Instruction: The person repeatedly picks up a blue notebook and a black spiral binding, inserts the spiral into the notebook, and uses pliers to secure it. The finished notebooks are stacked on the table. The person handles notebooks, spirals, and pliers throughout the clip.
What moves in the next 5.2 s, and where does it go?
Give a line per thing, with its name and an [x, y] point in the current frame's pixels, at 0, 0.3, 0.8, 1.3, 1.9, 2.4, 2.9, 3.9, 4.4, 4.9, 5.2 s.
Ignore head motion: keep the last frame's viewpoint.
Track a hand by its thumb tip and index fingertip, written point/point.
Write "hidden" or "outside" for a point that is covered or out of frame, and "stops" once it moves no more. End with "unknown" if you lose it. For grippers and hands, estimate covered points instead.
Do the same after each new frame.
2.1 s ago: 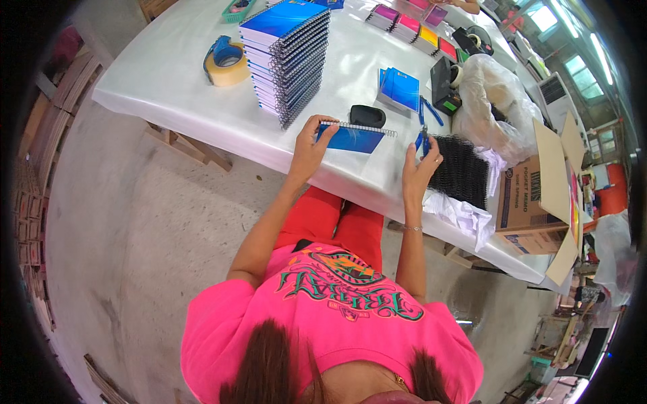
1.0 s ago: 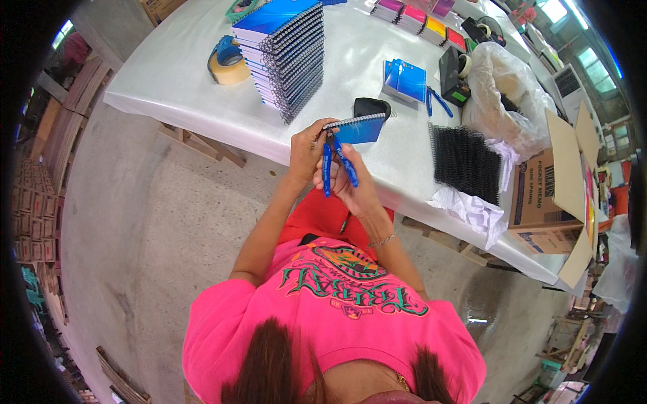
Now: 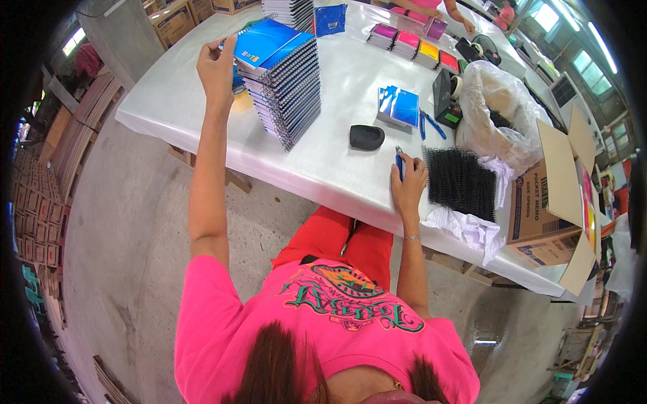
blue notebook: [401, 106] [401, 106] [401, 106] [400, 104] [357, 161] [344, 164] stops
left hand: [234, 35]/[228, 39] [244, 44]/[240, 49] [236, 47]/[232, 53] [329, 108]/[330, 85] [344, 152]/[354, 148] [363, 174]/[350, 151] [375, 175]/[351, 155] [374, 172]/[353, 154] [373, 174]/[352, 160] stops
right hand: [395, 168]/[403, 155] [395, 168]/[403, 155] [405, 133]/[412, 127] [410, 121]/[426, 92] [483, 195]/[499, 187] [479, 208]/[489, 203] [482, 209]/[487, 206] [490, 208]/[491, 208] [497, 207]/[499, 206] stops

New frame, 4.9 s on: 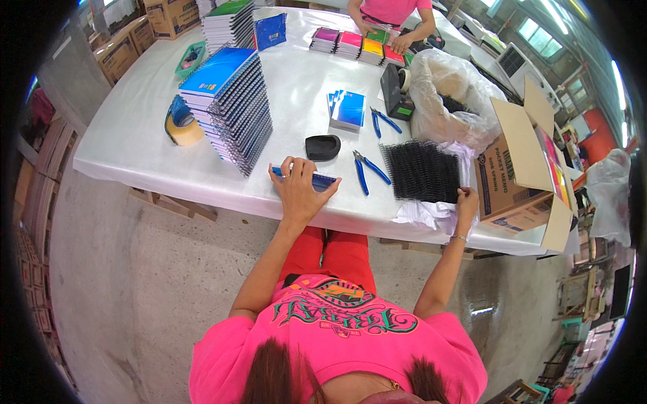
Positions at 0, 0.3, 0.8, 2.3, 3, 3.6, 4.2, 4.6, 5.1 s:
black rubber pad: [322, 147] [322, 147] [322, 147] [322, 147] [322, 147] [322, 147] [320, 149] [333, 159] [339, 160]
black spiral binding: hidden hidden [460, 171] [347, 175] [344, 175] [361, 182] [352, 185] [354, 197] [355, 198]
left hand: [335, 183]/[313, 172] [336, 183]/[314, 174] [334, 183]/[315, 174] [336, 181]/[320, 169] [333, 178]/[320, 166] [320, 170]/[307, 151] [306, 175]/[288, 157] [315, 184]/[292, 147] [319, 188]/[276, 136]
right hand: [460, 188]/[464, 188] [462, 189]/[464, 190] [467, 177]/[466, 173] [346, 181]/[344, 170] [345, 177]/[344, 174] [333, 170]/[336, 171] [324, 166]/[330, 149] [338, 175]/[341, 163] [347, 167]/[346, 161]

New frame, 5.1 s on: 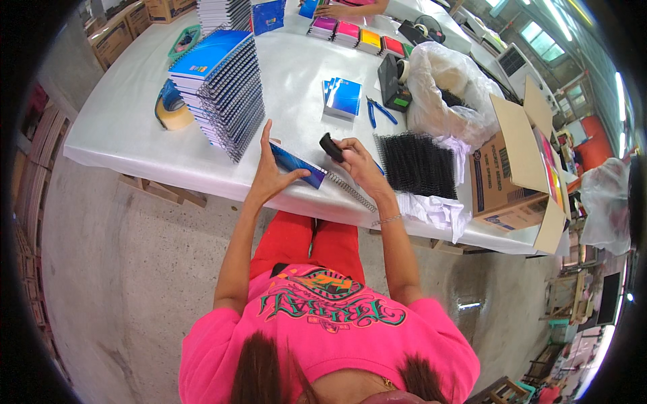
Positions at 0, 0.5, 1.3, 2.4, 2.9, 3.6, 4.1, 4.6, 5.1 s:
blue-handled pliers: [365, 157] [365, 157] [365, 157] [365, 157] [365, 157] [365, 157] [365, 157] [365, 157] [349, 159]
black rubber pad: [333, 148] [338, 170] [333, 167] [327, 160] [318, 155] [309, 152] [312, 152] [310, 152] [316, 139]
black spiral binding: [347, 188] [345, 193] [330, 177] [325, 173] [319, 173] [321, 172] [317, 169] [316, 168] [306, 147]
left hand: [311, 176]/[268, 121] [311, 180]/[271, 123] [311, 179]/[280, 126] [312, 178]/[289, 131] [310, 179]/[290, 132] [308, 177]/[291, 132] [310, 179]/[291, 133] [311, 178]/[292, 133] [285, 155]/[276, 143]
right hand: [340, 155]/[340, 149] [348, 181]/[346, 177] [342, 177]/[342, 174] [337, 169]/[336, 166] [325, 170]/[329, 165] [319, 161]/[321, 161] [321, 151]/[320, 157] [318, 156]/[319, 158] [348, 167]/[369, 150]

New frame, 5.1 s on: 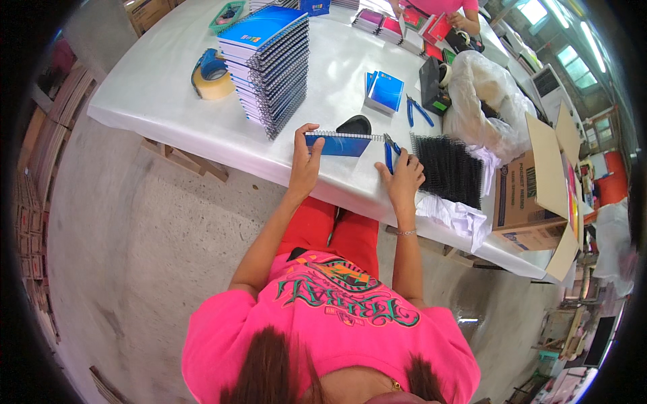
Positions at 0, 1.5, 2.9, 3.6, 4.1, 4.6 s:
blue notebook: [339, 144] [339, 141] [241, 7] [258, 28] stops
blue-handled pliers: [391, 153] [331, 176] [392, 147] stops
left hand: [323, 139]/[314, 127] [311, 149]/[315, 137] outside [305, 5]/[309, 20] [305, 8]/[312, 21] [310, 26]/outside
right hand: [381, 162]/[404, 148] [331, 175]/[314, 160] [378, 155]/[390, 139] [379, 155]/[389, 139] unknown

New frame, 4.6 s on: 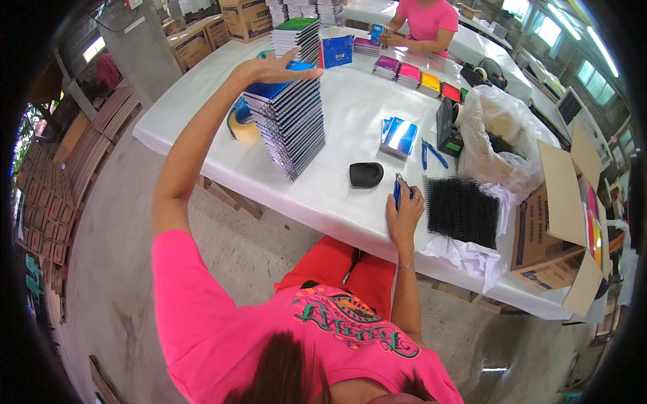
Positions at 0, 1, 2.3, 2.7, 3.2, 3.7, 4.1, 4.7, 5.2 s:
blue notebook: [400, 135] [400, 135] [398, 136] [414, 135] [367, 196] stops
left hand: [319, 80]/[296, 48] [293, 92]/[281, 51] [363, 201]/[366, 182] [365, 195]/[371, 178] [351, 198]/[373, 182] [352, 199]/[368, 187] [389, 211]/[374, 192] stops
right hand: [391, 199]/[403, 183] [385, 195]/[397, 181] [398, 145]/[406, 148] [415, 146]/[421, 146] [380, 204]/[380, 189] [489, 236]/[497, 235] [497, 235]/[501, 235] [494, 231]/[501, 230] [476, 228]/[480, 226]

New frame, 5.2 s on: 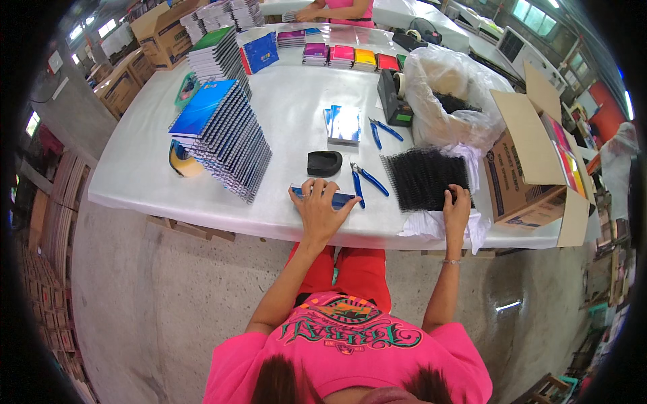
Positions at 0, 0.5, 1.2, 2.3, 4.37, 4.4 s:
blue notebook: [328, 198] [324, 196] [323, 198] [327, 195] [307, 193] [307, 193]
black rubber pad: [325, 164] [325, 164] [325, 164] [325, 164] [338, 190] [337, 191]
black spiral binding: hidden [466, 177] [387, 186] [362, 199] [350, 209] [350, 210]
left hand: [357, 201]/[335, 191] [349, 200]/[331, 191] [351, 201]/[333, 192] [354, 200]/[338, 189] [319, 200]/[293, 172] [319, 201]/[294, 173]
right hand: [448, 191]/[452, 188] [462, 184]/[465, 180] [389, 192]/[388, 182] [363, 199]/[360, 192] [359, 189]/[360, 189] [357, 191]/[360, 191]

